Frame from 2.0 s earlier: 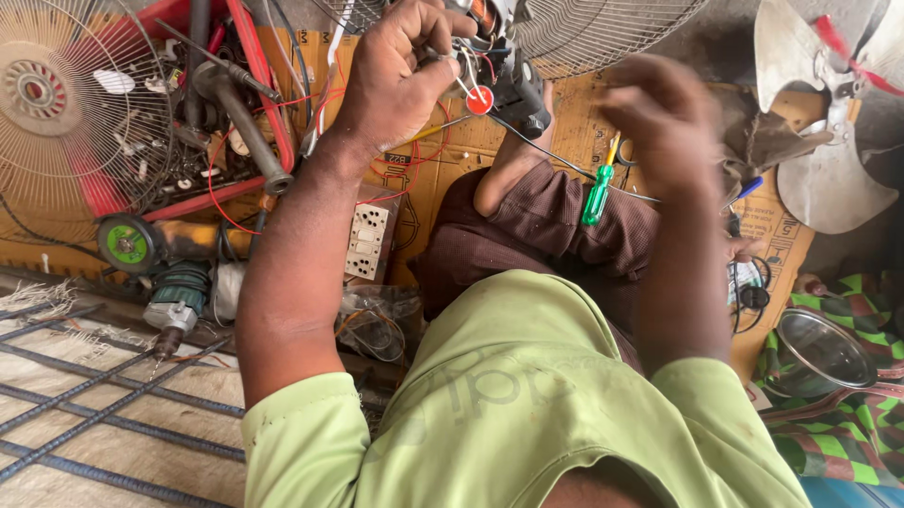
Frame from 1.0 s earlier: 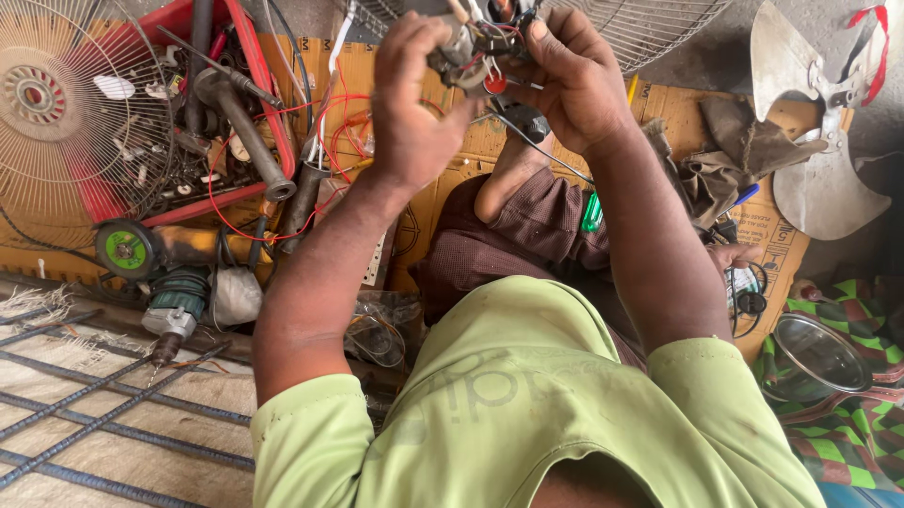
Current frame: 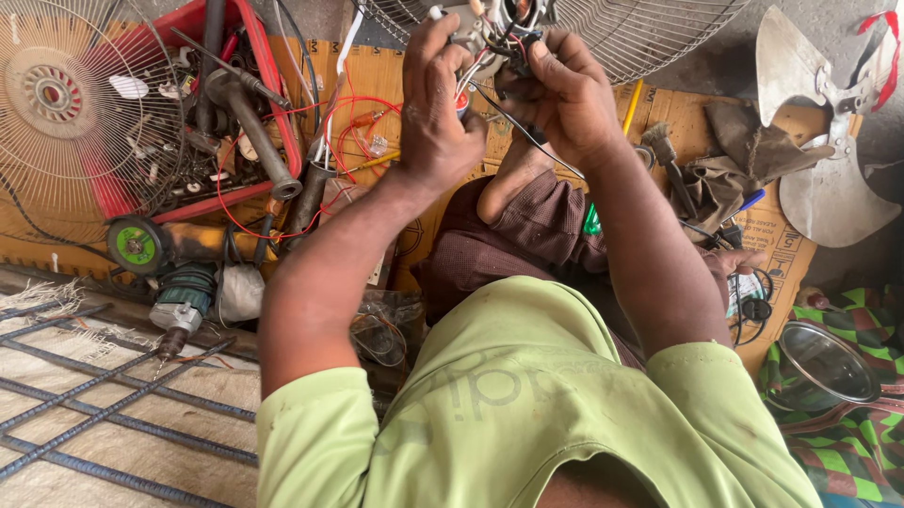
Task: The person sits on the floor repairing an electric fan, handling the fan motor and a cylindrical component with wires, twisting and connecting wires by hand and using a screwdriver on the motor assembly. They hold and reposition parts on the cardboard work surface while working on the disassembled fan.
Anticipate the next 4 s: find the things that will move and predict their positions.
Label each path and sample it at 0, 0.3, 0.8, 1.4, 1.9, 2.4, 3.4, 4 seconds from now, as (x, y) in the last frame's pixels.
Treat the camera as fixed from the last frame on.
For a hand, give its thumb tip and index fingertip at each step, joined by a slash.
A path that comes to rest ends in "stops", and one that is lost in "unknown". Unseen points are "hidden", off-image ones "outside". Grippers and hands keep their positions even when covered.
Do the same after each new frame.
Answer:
red-topped cylindrical capacitor with wires: (460, 100) (441, 104) (433, 110) (430, 103) (428, 103) hidden hidden hidden
fan motor assembly with wires and grille: (503, 20) (502, 22) (467, 20) (491, 21) (488, 19) (487, 24) (500, 25) (505, 33)
left hand: (461, 99)/(464, 56) (442, 105)/(456, 62) (439, 114)/(456, 76) (438, 100)/(449, 66) (432, 102)/(445, 74) (516, 101)/(479, 32) (526, 74)/(522, 63) (525, 70)/(522, 62)
right hand: (541, 47)/(528, 42) (542, 54)/(545, 34) (478, 7)/(487, 22) (564, 8)/(560, 11) (576, 4)/(562, 13) (554, 36)/(541, 43) (569, 41)/(551, 47) (731, 11)/(715, 2)

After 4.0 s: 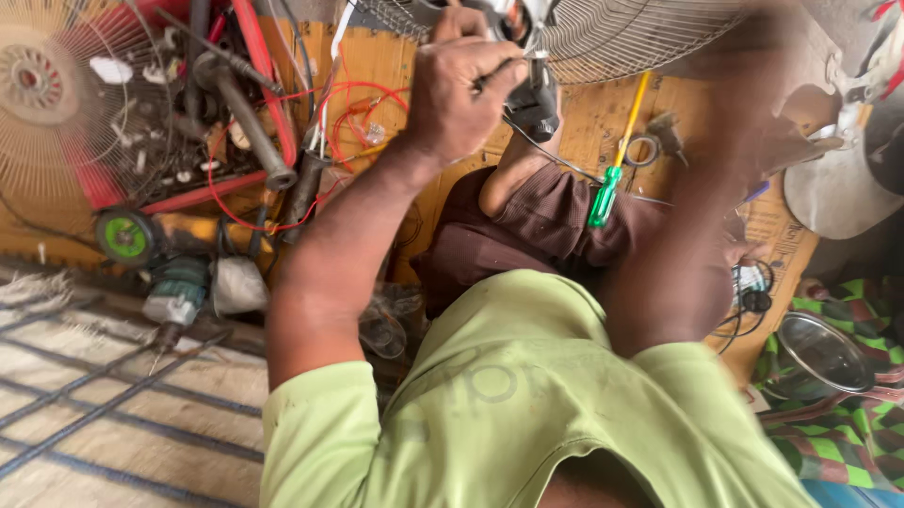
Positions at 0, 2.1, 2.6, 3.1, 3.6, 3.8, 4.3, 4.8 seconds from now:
red-topped cylindrical capacitor with wires: hidden hidden hidden hidden (496, 103) (476, 110) (498, 96) (500, 99)
fan motor assembly with wires and grille: (508, 17) hidden hidden hidden outside outside outside (492, 3)
right hand: outside (650, 317)/(684, 295) (733, 324)/(737, 307) (648, 342)/(650, 324) (627, 347)/(626, 321) (650, 338)/(639, 341) (691, 161)/(687, 153) (544, 36)/(537, 37)

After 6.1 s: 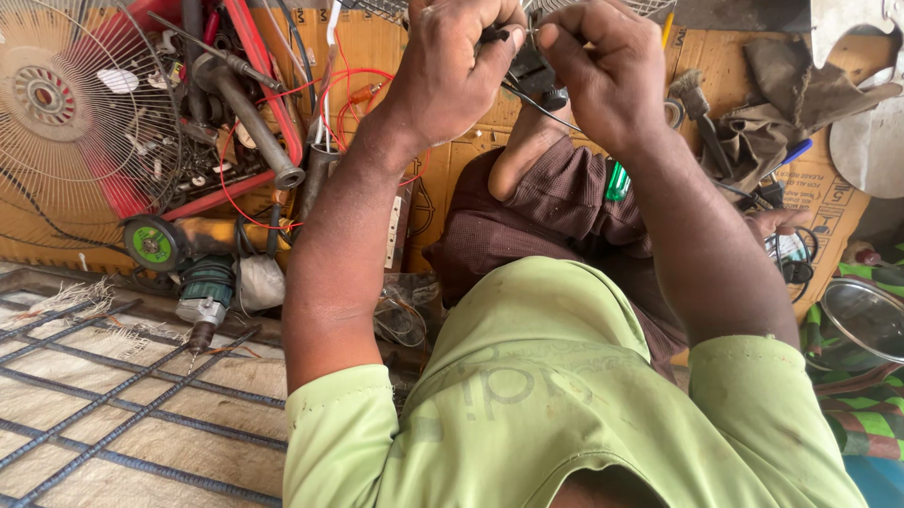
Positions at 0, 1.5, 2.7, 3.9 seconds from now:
right hand: (545, 33)/(546, 37) (543, 33)/(543, 64) (536, 60)/(542, 49) (542, 62)/(554, 57)

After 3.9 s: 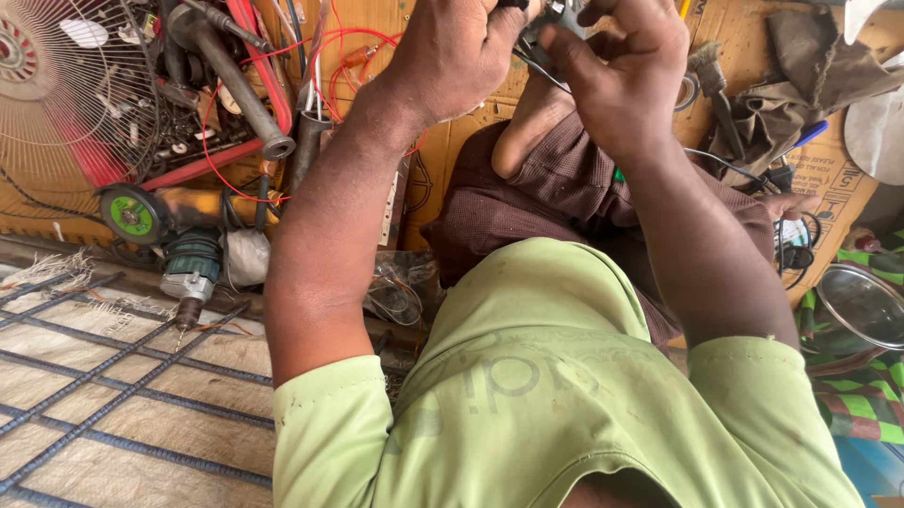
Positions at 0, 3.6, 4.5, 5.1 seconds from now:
right hand: (561, 27)/(574, 21) (573, 4)/outside outside outside

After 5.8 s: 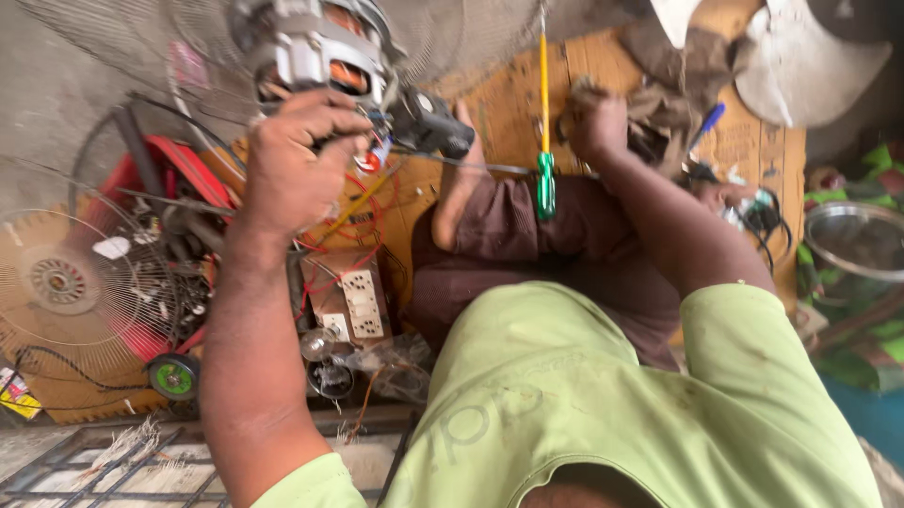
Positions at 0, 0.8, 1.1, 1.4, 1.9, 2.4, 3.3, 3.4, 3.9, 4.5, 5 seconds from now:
red-topped cylindrical capacitor with wires: (370, 157) (376, 151) (377, 149) (379, 148) (378, 142) (388, 143) (399, 133) (400, 132) hidden hidden hidden
roll of black electrical tape: (601, 101) (631, 74) (473, 76) (405, 85) (404, 86) (407, 96) (400, 100) (394, 78) (430, 88) (418, 101) (400, 69)
left hand: (358, 142)/(365, 123) (369, 125)/(370, 113) (373, 115)/(371, 106) (376, 106)/(370, 101) (383, 93)/(355, 75) (381, 88)/(356, 83) (394, 77)/(348, 65) (392, 85)/(353, 64) (403, 93)/(349, 77) (383, 74)/(339, 78) (392, 73)/(353, 75)
right hand: (568, 99)/(555, 83) (621, 81)/(637, 72) (492, 98)/(486, 83) (416, 114)/(411, 91) (421, 113)/(410, 96) (427, 119)/(421, 102) (445, 139)/(435, 39) (459, 118)/(426, 12) (455, 108)/(443, 14) (428, 122)/(429, 54) (460, 112)/outside

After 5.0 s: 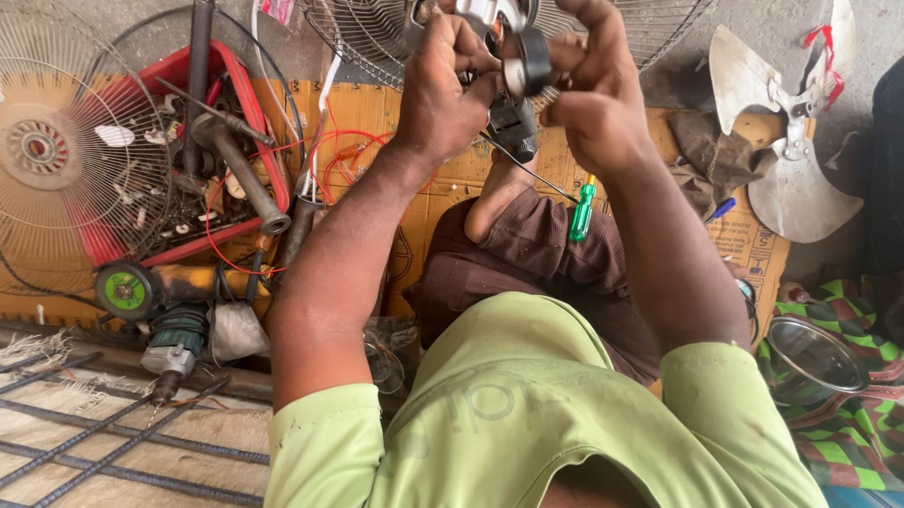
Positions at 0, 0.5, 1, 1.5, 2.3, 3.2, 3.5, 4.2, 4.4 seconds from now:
roll of black electrical tape: (525, 63) (531, 83) (521, 94) (529, 88) (530, 77) (533, 86) stops
left hand: (499, 70)/(473, 56) (498, 82)/(489, 66) (493, 77)/(490, 85) (498, 58)/(492, 72) (499, 75)/(497, 73) (501, 66)/(496, 73) (501, 63)/(497, 73) (505, 76)/(504, 71) (504, 76)/(504, 80)
right hand: (556, 120)/(568, 15) (530, 113)/(554, 42) (526, 108)/(538, 68) (529, 112)/(550, 75) (526, 104)/(550, 34) (529, 105)/(560, 58) (529, 113)/(564, 65) (538, 97)/(561, 47) (538, 96)/(558, 51)

